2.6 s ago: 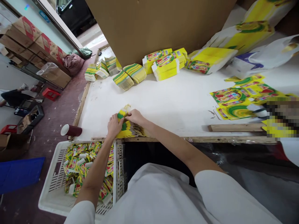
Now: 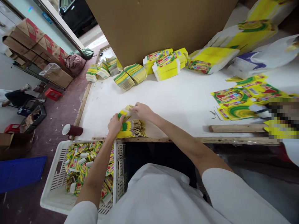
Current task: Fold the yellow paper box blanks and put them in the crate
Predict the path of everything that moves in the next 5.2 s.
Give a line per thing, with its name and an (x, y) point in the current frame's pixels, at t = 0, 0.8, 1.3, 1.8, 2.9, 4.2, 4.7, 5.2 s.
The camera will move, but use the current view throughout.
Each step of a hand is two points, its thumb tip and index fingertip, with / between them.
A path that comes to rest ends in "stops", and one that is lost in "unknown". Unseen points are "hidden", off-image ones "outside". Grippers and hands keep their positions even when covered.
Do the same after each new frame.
right hand: (134, 110)/(131, 110) (127, 113)/(128, 112) (127, 114)/(129, 113) (137, 122)/(135, 124) (128, 109)/(128, 109) (131, 109)/(129, 109) (130, 109)/(129, 107) (123, 115)/(124, 113)

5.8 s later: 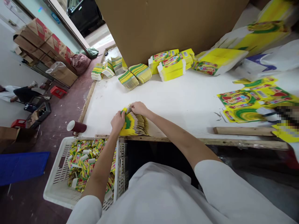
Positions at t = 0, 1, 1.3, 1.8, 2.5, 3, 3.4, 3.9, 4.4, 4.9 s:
right hand: (133, 109)/(130, 109) (132, 108)/(131, 110) (135, 111)/(132, 112) (134, 107)/(131, 107) (127, 110)/(128, 111) (136, 110)/(132, 109) (137, 108)/(132, 108) (133, 108)/(132, 109) (126, 113)/(127, 110) (136, 114)/(134, 114)

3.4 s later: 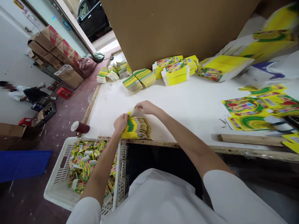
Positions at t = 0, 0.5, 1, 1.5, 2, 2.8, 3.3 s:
left hand: (127, 114)/(128, 118) (127, 114)/(127, 118) (126, 115)/(127, 117) (125, 113)/(127, 118) (127, 114)/(128, 118) (127, 116)/(128, 116) (115, 123)/(120, 119)
right hand: (140, 111)/(135, 111) (136, 111)/(135, 112) (129, 116)/(130, 113) (139, 117)/(137, 117) (135, 112)/(134, 112) (129, 114)/(130, 111) unknown

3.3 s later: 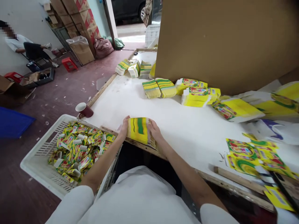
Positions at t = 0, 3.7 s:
stack of yellow and green box blanks: (140, 130) (161, 113)
left hand: (124, 119)/(128, 116) (101, 129)/(102, 128)

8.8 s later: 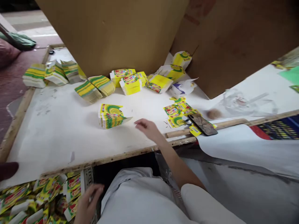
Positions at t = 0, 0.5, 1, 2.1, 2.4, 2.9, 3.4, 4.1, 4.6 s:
stack of yellow and green box blanks: (112, 116) (114, 118) (112, 119) (118, 123) (119, 123) (121, 128) (121, 124) (126, 131) (124, 134)
right hand: (134, 127)/(134, 124) (125, 113)/(128, 107) (125, 121)/(126, 109) (129, 132)/(127, 113) (130, 117)/(129, 104) (108, 107)/(111, 103) (108, 113)/(112, 113) (106, 119)/(107, 116) (123, 143)/(117, 137)

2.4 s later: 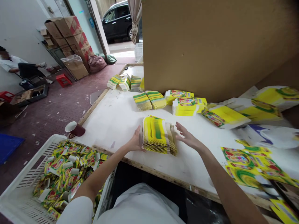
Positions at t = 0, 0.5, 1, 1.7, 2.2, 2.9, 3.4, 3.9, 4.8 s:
stack of yellow and green box blanks: (158, 135) (158, 141) (159, 137) (161, 146) (159, 147) (165, 147) stops
left hand: (146, 154)/(139, 125) (143, 154)/(142, 133) (150, 140)/(139, 123) (155, 155)/(143, 132) (150, 163)/(140, 136) unknown
right hand: (174, 135)/(176, 122) (153, 116)/(157, 114) (152, 122)/(154, 123) (148, 126)/(149, 124) (159, 156)/(155, 147) (160, 201)/(157, 200) (169, 201)/(167, 202) (168, 199)/(167, 201) (138, 196)/(134, 191)

